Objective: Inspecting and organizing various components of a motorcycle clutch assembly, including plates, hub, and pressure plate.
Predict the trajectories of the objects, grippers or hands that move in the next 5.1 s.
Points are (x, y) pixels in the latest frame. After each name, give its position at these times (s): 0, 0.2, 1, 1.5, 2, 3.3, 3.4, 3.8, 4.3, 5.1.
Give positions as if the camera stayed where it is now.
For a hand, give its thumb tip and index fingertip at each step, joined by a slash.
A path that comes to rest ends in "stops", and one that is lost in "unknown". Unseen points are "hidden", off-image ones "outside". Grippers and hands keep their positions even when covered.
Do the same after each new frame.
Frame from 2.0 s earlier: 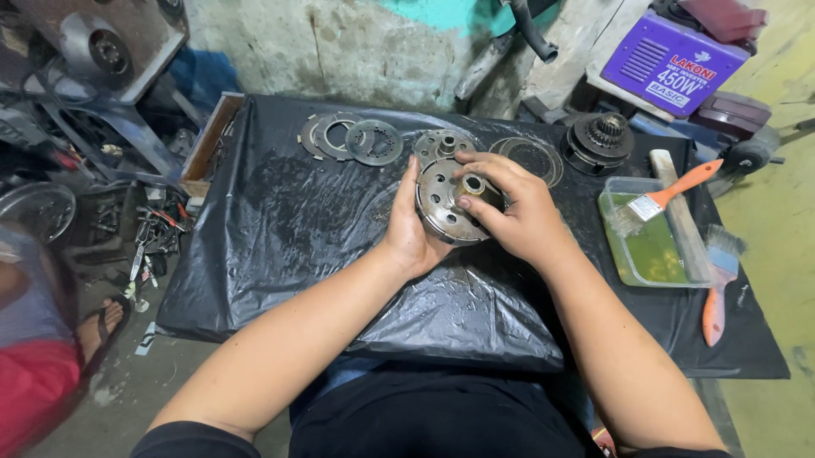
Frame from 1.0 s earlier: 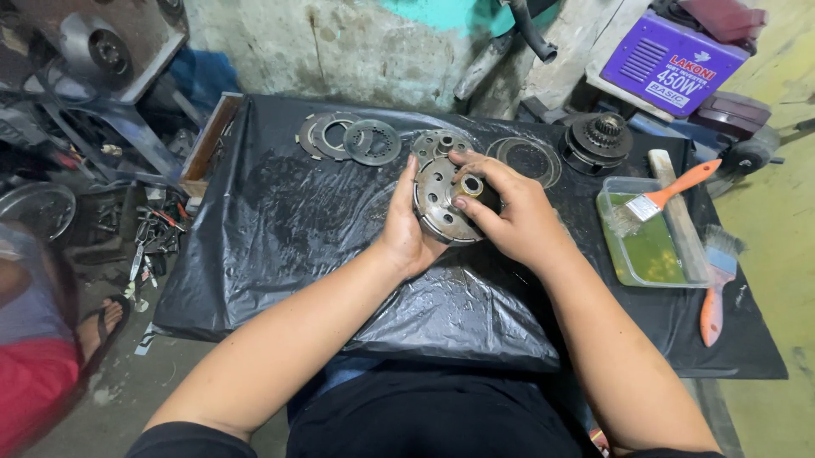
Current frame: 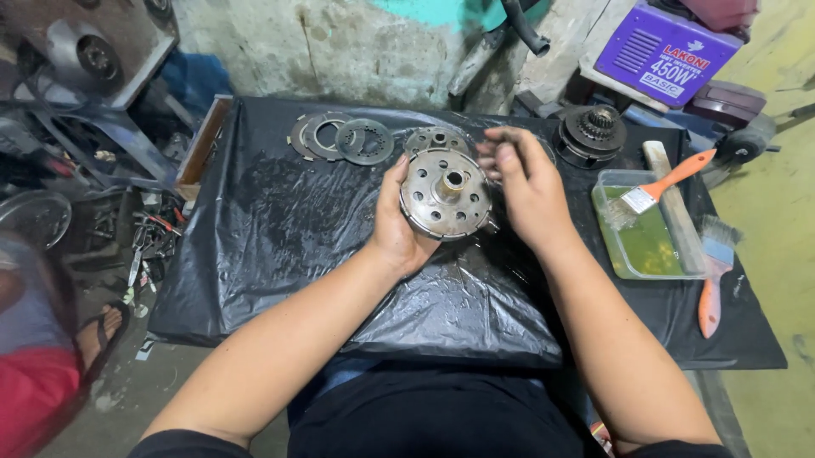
perforated clutch plate with brass-tipped shaft: (446, 193) (436, 186) (444, 175) (466, 173) (456, 172) (450, 174) (451, 174) (462, 180) (469, 193) (463, 172)
round clutch basket with springs: (444, 200) (436, 191) (444, 180) (466, 176) (456, 175) (450, 177) (451, 177) (462, 177) (465, 180) (464, 148)
left hand: (405, 153)/(444, 150) (393, 152)/(428, 145) (399, 149)/(430, 140) (449, 162)/(455, 171) (432, 152)/(443, 159) (421, 142)/(440, 170) (423, 142)/(442, 168) (436, 160)/(442, 164) (448, 182)/(432, 170) (443, 180)/(438, 136)
right hand: (506, 147)/(489, 136) (492, 153)/(480, 169) (481, 169)/(470, 175) (499, 155)/(488, 165) (486, 167)/(481, 169) (496, 166)/(496, 193) (496, 166)/(496, 195) (486, 177)/(476, 167) (479, 191)/(480, 181) (483, 179)/(502, 170)

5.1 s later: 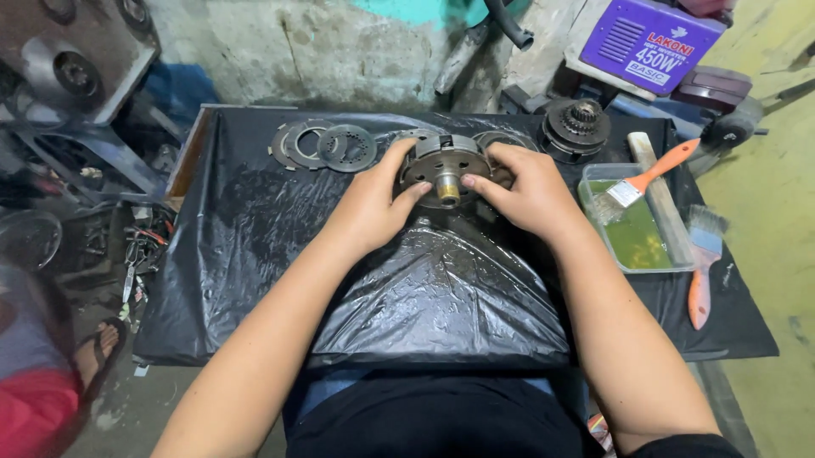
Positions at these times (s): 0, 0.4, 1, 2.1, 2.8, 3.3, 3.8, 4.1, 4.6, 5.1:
left hand: (425, 186)/(418, 141) (419, 185)/(415, 134) (438, 208)/(413, 129) (435, 202)/(411, 136) (420, 188)/(403, 137) (411, 193)/(399, 156) (416, 196)/(400, 164) stops
right hand: (467, 181)/(486, 172) (451, 210)/(473, 140) (448, 205)/(471, 146) (445, 206)/(469, 142) (441, 202)/(466, 159) (464, 200)/(473, 171) (462, 191)/(475, 170) stops

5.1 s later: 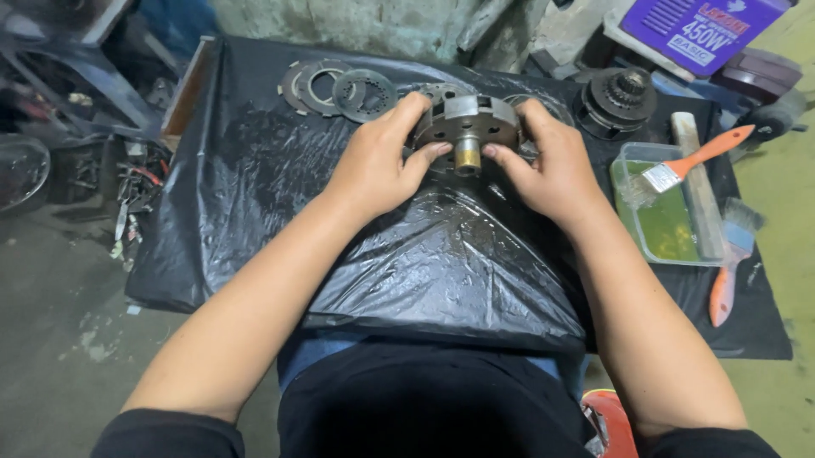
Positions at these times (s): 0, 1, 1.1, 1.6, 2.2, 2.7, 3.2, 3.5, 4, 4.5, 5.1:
round clutch basket with springs: (467, 111) (470, 112) (468, 114) (467, 114) (471, 110) (468, 138) (465, 143) stops
left hand: (444, 151)/(434, 118) (445, 151)/(434, 117) (445, 151)/(434, 119) (445, 150)/(435, 115) (450, 148)/(437, 115) (444, 144)/(431, 119) (442, 139)/(434, 123) (442, 137)/(434, 124) (443, 135)/(433, 125) stops
right hand: (487, 149)/(508, 126) (488, 149)/(511, 124) (487, 148)/(506, 128) (484, 147)/(503, 123) (488, 150)/(509, 129) (489, 145)/(502, 138) (492, 139)/(504, 143) (492, 136)/(503, 147) stops

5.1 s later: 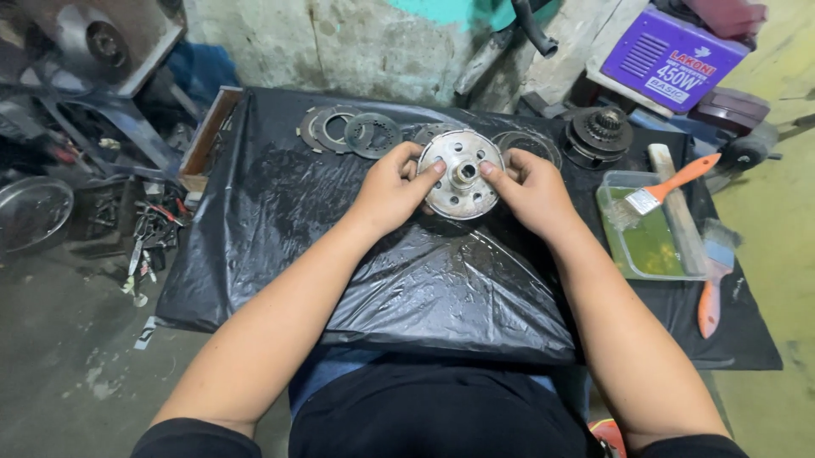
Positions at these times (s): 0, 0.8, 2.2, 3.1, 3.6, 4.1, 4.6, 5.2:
perforated clutch plate with brass-tipped shaft: (461, 174) (462, 172) (460, 178) (464, 171) (460, 168) (440, 172) (434, 169) (412, 163)
round clutch basket with springs: (461, 177) (462, 177) (459, 185) (462, 181) (458, 179) (437, 179) (432, 179) (416, 176)
left hand: (441, 166)/(434, 159) (435, 160)/(433, 159) (436, 160)/(430, 164) (419, 147)/(432, 148) (415, 128)/(456, 142) (391, 131)/(442, 145) (388, 126)/(440, 139) (369, 147)/(418, 142)
right hand: (488, 167)/(497, 179) (489, 166)/(491, 160) (490, 162)/(488, 165) (495, 158)/(488, 167) (491, 154)/(482, 162) (473, 160)/(467, 158) (466, 138)/(462, 117) (423, 204)/(397, 141)

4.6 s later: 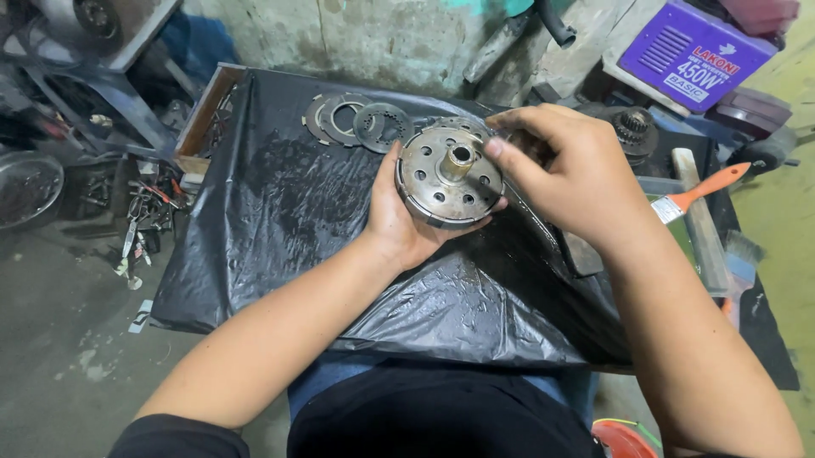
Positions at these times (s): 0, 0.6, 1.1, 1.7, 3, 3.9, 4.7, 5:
perforated clutch plate with brass-tipped shaft: (451, 172) (431, 166) (433, 164) (439, 166) (442, 156) (440, 157) (513, 52) (419, 96)
round clutch basket with springs: (448, 182) (431, 177) (433, 176) (437, 177) (449, 192) (445, 189) (422, 160) (360, 171)
small coil spring: hidden hidden hidden hidden hidden hidden (400, 149) (322, 174)
small metal spring cup: hidden hidden hidden hidden hidden hidden (400, 139) (335, 154)
left hand: (405, 124)/(458, 138) (381, 144)/(434, 140) (380, 139)/(438, 139) (386, 138)/(451, 142) (401, 142)/(464, 155) (400, 143)/(459, 149) (364, 126)/(440, 127) (293, 136)/(372, 124)
right hand: (493, 144)/(490, 120) (443, 216)/(418, 145) (477, 226)/(424, 150) (480, 223)/(432, 170) (477, 169)/(476, 153) (466, 166)/(469, 160) (540, 74)/(537, 56) (437, 107)/(441, 98)

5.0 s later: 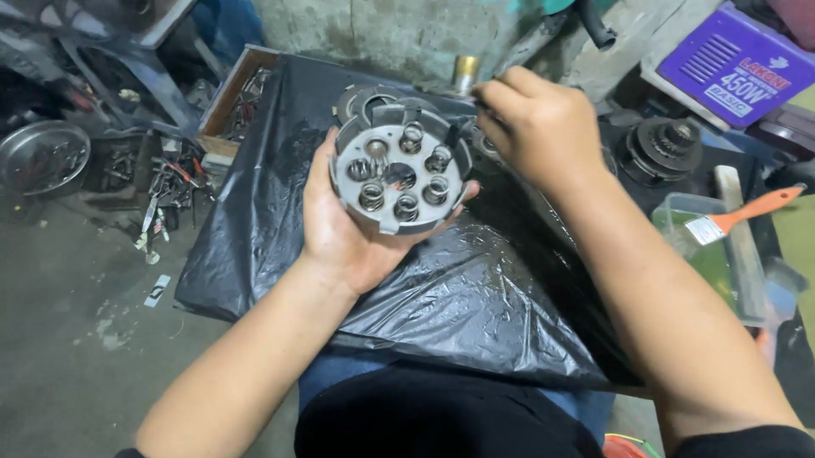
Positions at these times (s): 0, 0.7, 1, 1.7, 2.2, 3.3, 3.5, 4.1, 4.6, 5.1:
perforated clutch plate with brass-tipped shaft: (462, 93) (409, 116) stops
round clutch basket with springs: (401, 168) (412, 225) (413, 227) (432, 240) (469, 256) (481, 263) (482, 263) (480, 263) (482, 266) (486, 277)
small coil spring: (362, 169) (390, 221) (392, 224) (483, 151) hidden hidden hidden hidden hidden hidden
small metal spring cup: (377, 149) (392, 200) (394, 203) (413, 215) (453, 226) (466, 232) (466, 230) (488, 198) hidden hidden
small metal spring cup: hidden (376, 220) (378, 223) (398, 236) (434, 246) (449, 251) (449, 251) (447, 251) (449, 252) (458, 257)
left hand: (337, 128)/(416, 120) (364, 172)/(420, 183) (364, 175)/(421, 184) (386, 197)/(445, 201) (429, 205)/(492, 211) (449, 210)/(500, 214) (449, 210)/(497, 214) (445, 211)/(500, 223) (449, 211)/(505, 231) (451, 212)/(524, 254)
right hand: (480, 106)/(486, 97) (429, 151)/(429, 140) (432, 128)/(433, 120) (498, 170)/(465, 140) (482, 165)/(472, 204) (466, 229)/(459, 212) (467, 228)/(466, 213) (498, 193)/(487, 186) (492, 178)/(480, 189) (465, 267)/(445, 258)

